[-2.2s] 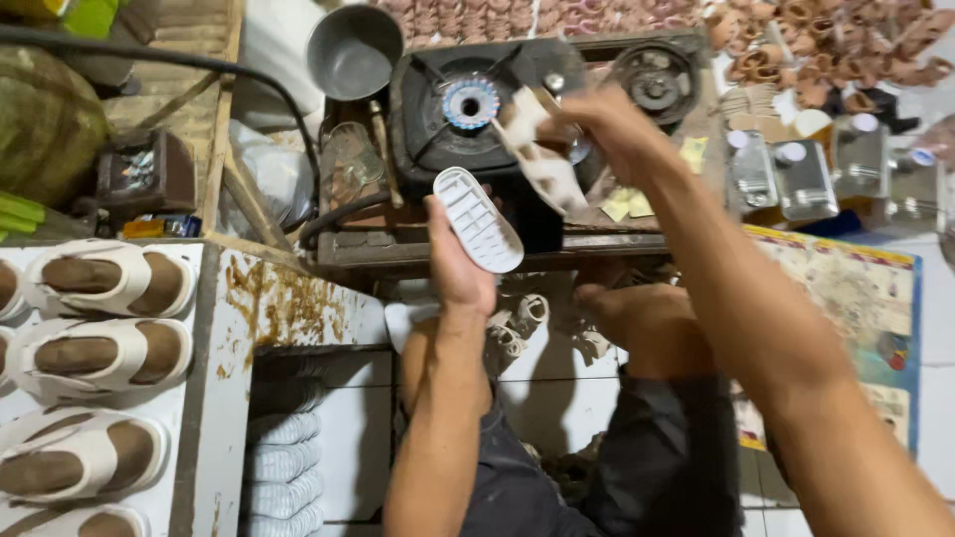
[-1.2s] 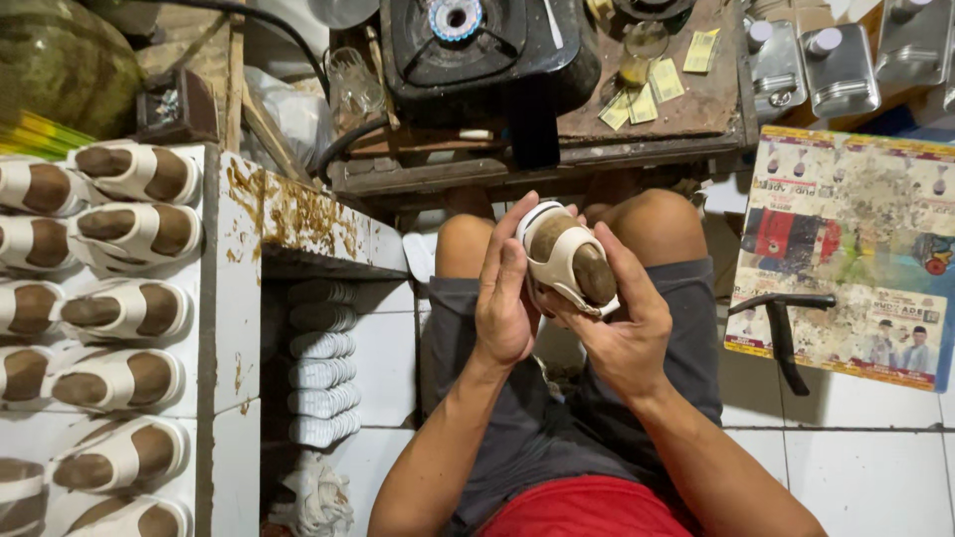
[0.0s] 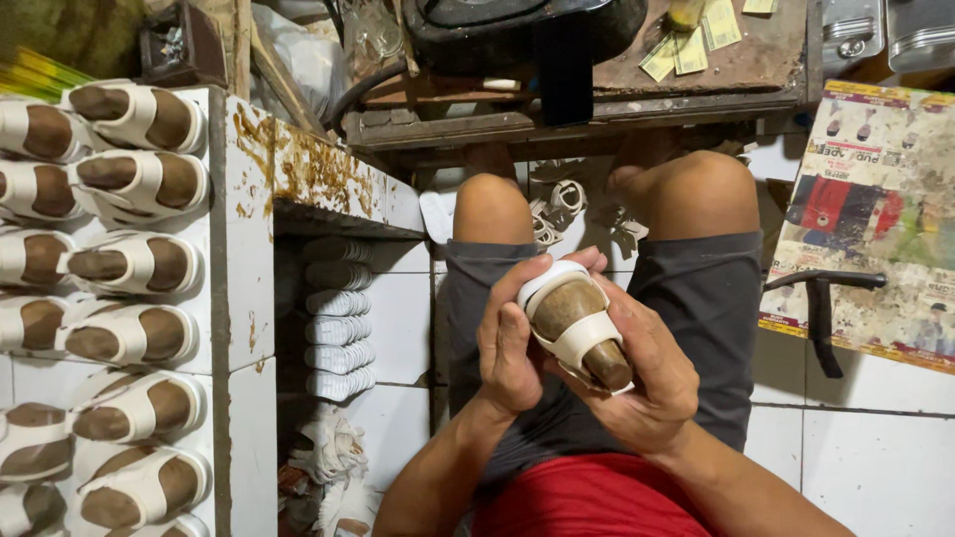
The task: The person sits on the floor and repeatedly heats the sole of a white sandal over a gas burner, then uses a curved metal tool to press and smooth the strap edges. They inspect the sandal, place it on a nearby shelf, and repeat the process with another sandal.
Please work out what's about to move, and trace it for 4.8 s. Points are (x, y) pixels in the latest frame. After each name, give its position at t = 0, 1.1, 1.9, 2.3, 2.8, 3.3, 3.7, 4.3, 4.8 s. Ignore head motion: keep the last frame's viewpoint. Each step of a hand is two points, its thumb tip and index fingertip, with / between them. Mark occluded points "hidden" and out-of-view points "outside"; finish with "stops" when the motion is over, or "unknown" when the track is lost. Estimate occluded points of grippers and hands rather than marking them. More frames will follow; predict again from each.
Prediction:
white rubber sole: (564, 295) (633, 337) (620, 424) (617, 433) (615, 432) (580, 257) (593, 217) (592, 219) (585, 270)
white sandal upper on wooden last: (577, 328) (646, 401) (626, 460) (624, 468) (613, 464) (575, 256) (592, 200) (591, 205) (588, 252)
left hand: (507, 313)/(547, 260) (572, 386)/(610, 337) (584, 407)/(613, 406) (575, 421)/(609, 437) (600, 452)/(612, 404) (596, 288)/(571, 203) (614, 230)/(598, 168) (620, 224)/(602, 171) (617, 278)/(604, 226)
right hand: (545, 362)/(613, 302) (642, 434)/(628, 416) (629, 466)/(650, 404) (624, 476)/(643, 416) (620, 473)/(621, 380) (593, 345)/(623, 283) (627, 233)/(627, 192) (626, 232)/(629, 196) (657, 265)/(597, 288)

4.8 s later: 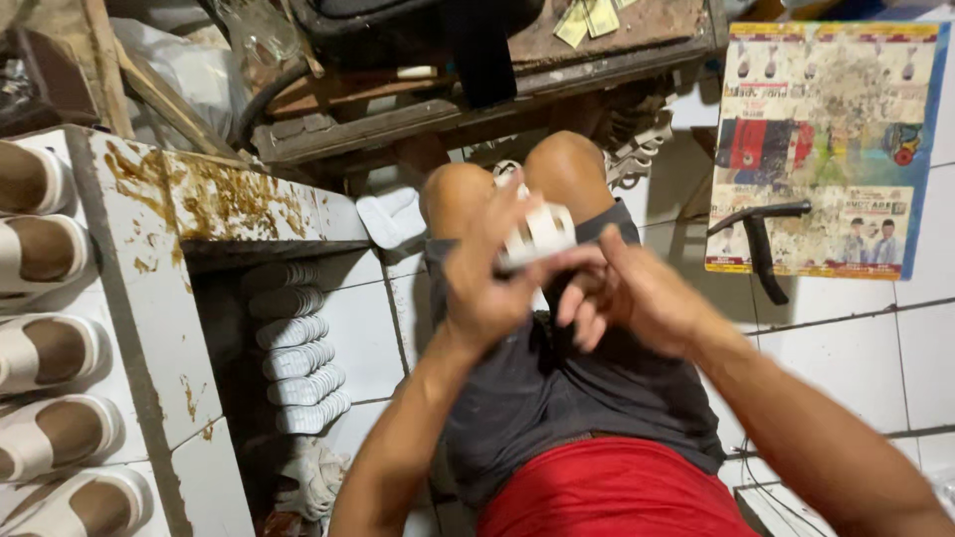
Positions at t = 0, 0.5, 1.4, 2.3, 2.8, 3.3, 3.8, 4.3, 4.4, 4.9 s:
white rubber sole: (534, 255) (564, 320) (571, 321) (610, 336) (580, 290) (580, 294) (577, 291) (578, 292) (577, 288) (598, 357)
white sandal upper on wooden last: (534, 236) (533, 336) (551, 344) (613, 369) (551, 300) (549, 303) (546, 299) (545, 299) (543, 296) (583, 367)
dark cobbler's hammer with curved head: (758, 233) (758, 233) (758, 233) (763, 234) (680, 254) (689, 285) (702, 318) (709, 346) (711, 355) (739, 321)
left hand: (568, 257)/(546, 207) (499, 321)/(515, 258) (568, 365)/(543, 284) (669, 425)/(607, 343) (527, 286)/(549, 234) (521, 281)/(551, 244) (518, 282)/(546, 236) (507, 272)/(532, 230) (500, 269)/(523, 230) (545, 331)/(584, 324)
right hand: (604, 235)/(550, 268) (584, 343)/(572, 268) (603, 331)/(590, 297) (736, 238)/(762, 198) (634, 247)/(604, 247) (623, 298)/(595, 283) (638, 328)/(613, 312) (663, 344)/(625, 331) (660, 346)/(628, 329) (709, 302)/(656, 295)

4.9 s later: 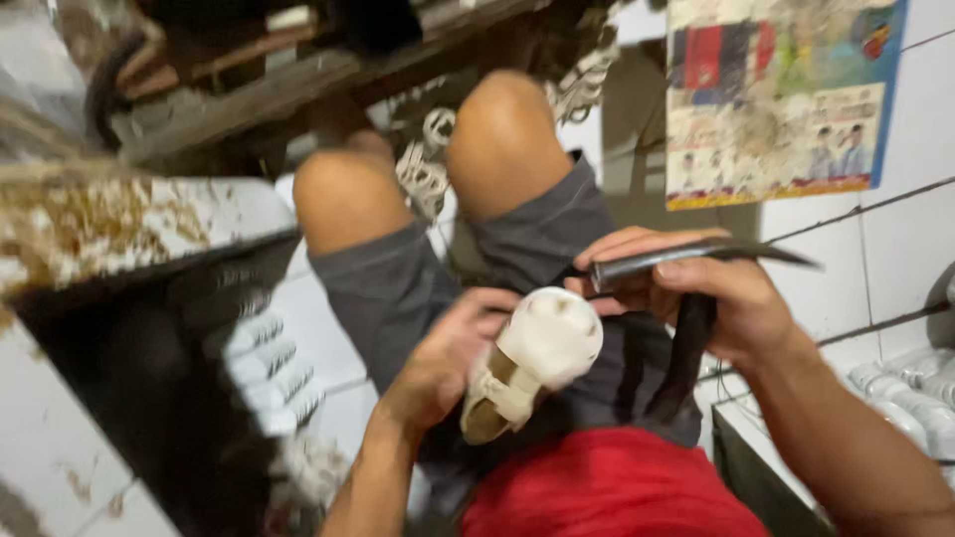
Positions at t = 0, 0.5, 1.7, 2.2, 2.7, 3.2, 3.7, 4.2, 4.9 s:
white rubber sole: (545, 346) (528, 289) (536, 277) (538, 272) (534, 269) (528, 263) (525, 268) stops
white sandal upper on wooden last: (530, 361) (520, 306) (503, 297) (504, 288) (497, 281) (492, 281) (495, 288) (496, 292) (507, 287)
dark cobbler's hammer with curved head: (698, 277) (645, 205) (663, 271) (676, 287) (668, 317) (668, 301) (646, 271) (655, 255) (666, 229)
left hand: (478, 331)/(527, 306) (544, 334)/(520, 277) (485, 262)/(514, 252) (480, 251)/(509, 237) (470, 246)/(510, 238) (490, 259)/(500, 236) (481, 261)/(503, 242) (495, 274)/(501, 247) (527, 292)/(514, 260)
right hand: (663, 267)/(603, 262) (604, 250)/(569, 253) (595, 291)/(569, 264) (616, 301)/(581, 281) (597, 319)/(579, 294) (585, 311)/(562, 284) (587, 286)/(559, 262) (590, 270)/(563, 252) (597, 261)/(566, 238)

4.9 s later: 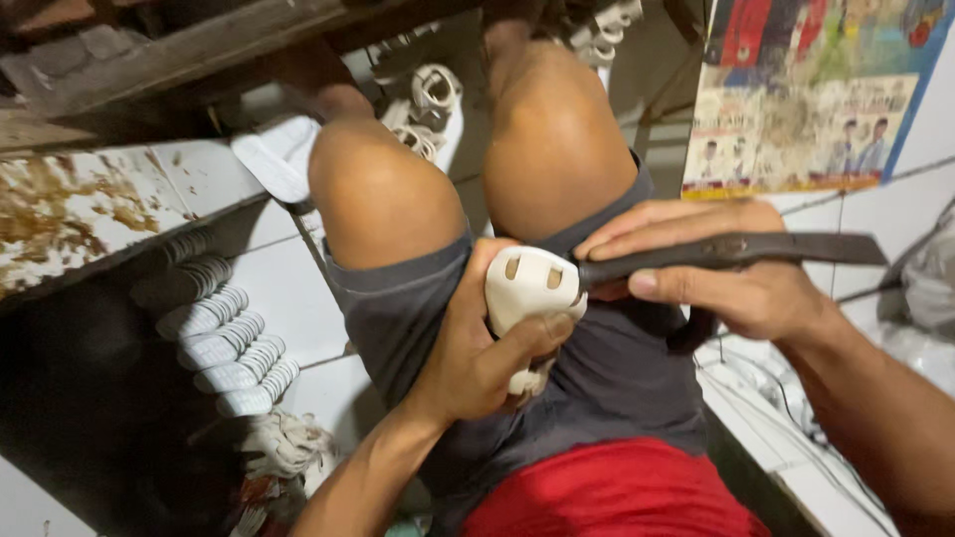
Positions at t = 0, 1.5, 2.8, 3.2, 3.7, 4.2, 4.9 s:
white rubber sole: (552, 291) (591, 325) (492, 216) (512, 221) (533, 225) (517, 263) (520, 265)
white sandal upper on wooden last: (533, 310) (584, 341) (446, 240) (468, 251) (495, 246) (484, 287) (484, 284)
dark cobbler's hammer with curved head: (722, 260) (801, 194) (686, 309) (687, 285) (708, 268) (705, 295) (673, 248)
left hand: (558, 321)/(539, 276) (597, 371)/(572, 305) (481, 257)/(365, 193) (523, 286)/(405, 225) (541, 278)/(419, 196) (456, 292)/(443, 193) (491, 292)/(484, 196)
right hand: (639, 288)/(604, 258) (668, 278)/(623, 251) (611, 310)/(579, 281) (622, 292)/(582, 272) (603, 287)/(575, 260) (624, 313)/(595, 287) (597, 287)/(563, 266)

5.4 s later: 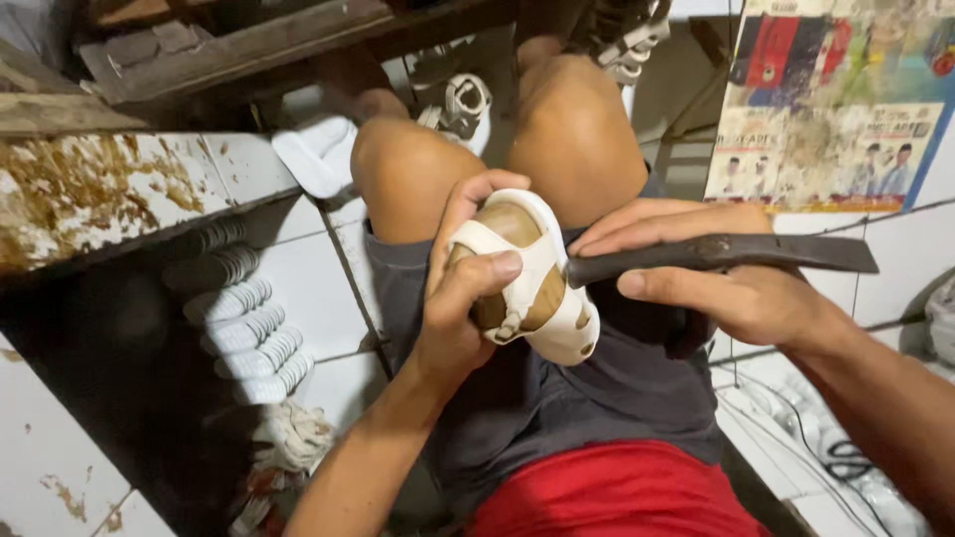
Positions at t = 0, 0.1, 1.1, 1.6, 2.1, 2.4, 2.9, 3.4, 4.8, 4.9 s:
white rubber sole: (558, 254) (557, 257) (584, 266) (618, 233) (639, 316) (627, 343) (609, 338) (543, 175) (661, 263) (644, 257)
white sandal upper on wooden last: (522, 277) (523, 280) (593, 307) (635, 275) (640, 358) (632, 387) (616, 381) (534, 168) (636, 308) (625, 303)
dark cobbler's hammer with curved head: (716, 260) (705, 280) (763, 145) (747, 150) stops
left hand: (512, 260)/(517, 183) (518, 271)/(520, 190) (640, 400)/(594, 223) (699, 360)/(635, 172) (688, 433)/(673, 309) (682, 456)/(660, 340) (508, 394)/(488, 233) (567, 197)/(549, 119) (694, 383)/(601, 302) (659, 355)/(606, 311)
right hand: (625, 282)/(592, 253) (621, 292)/(594, 262) (730, 133)/(749, 99) (661, 370)/(704, 261) (632, 439)/(642, 251) (640, 456)/(633, 293) (608, 441)/(643, 351) (580, 181)/(581, 6) (633, 319)/(702, 306) (635, 318)/(694, 308)

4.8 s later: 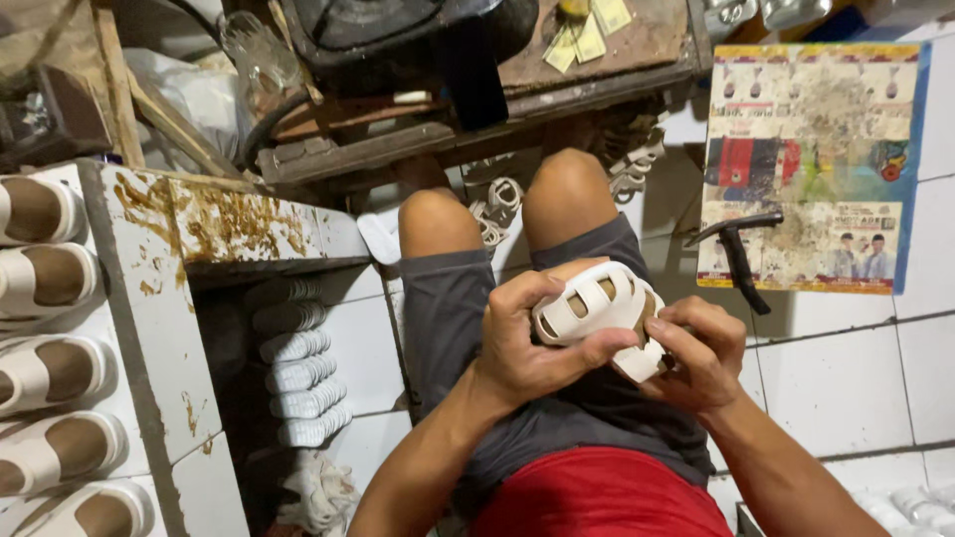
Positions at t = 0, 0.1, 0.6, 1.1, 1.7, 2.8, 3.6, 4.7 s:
white rubber sole: (615, 283) (608, 284) (610, 292) (714, 236) (826, 238) (659, 150) (554, 275) (564, 330)
white sandal upper on wooden last: (600, 316) (596, 318) (603, 332) (727, 241) (836, 238) (692, 164) (562, 307) (563, 337)
left hand: (625, 349)/(555, 284) (614, 347)/(568, 304) (603, 355)/(544, 298) (604, 318)/(543, 229) (547, 303)/(544, 266) (598, 249)/(593, 199) (588, 365)/(562, 240) (574, 398)/(542, 261)
right hand: (617, 350)/(658, 326) (619, 351)/(653, 328) (638, 387)/(647, 343) (730, 283)/(771, 257) (853, 248)/(913, 236) (741, 211)/(668, 208) (598, 403)/(640, 239) (591, 311)/(585, 244)

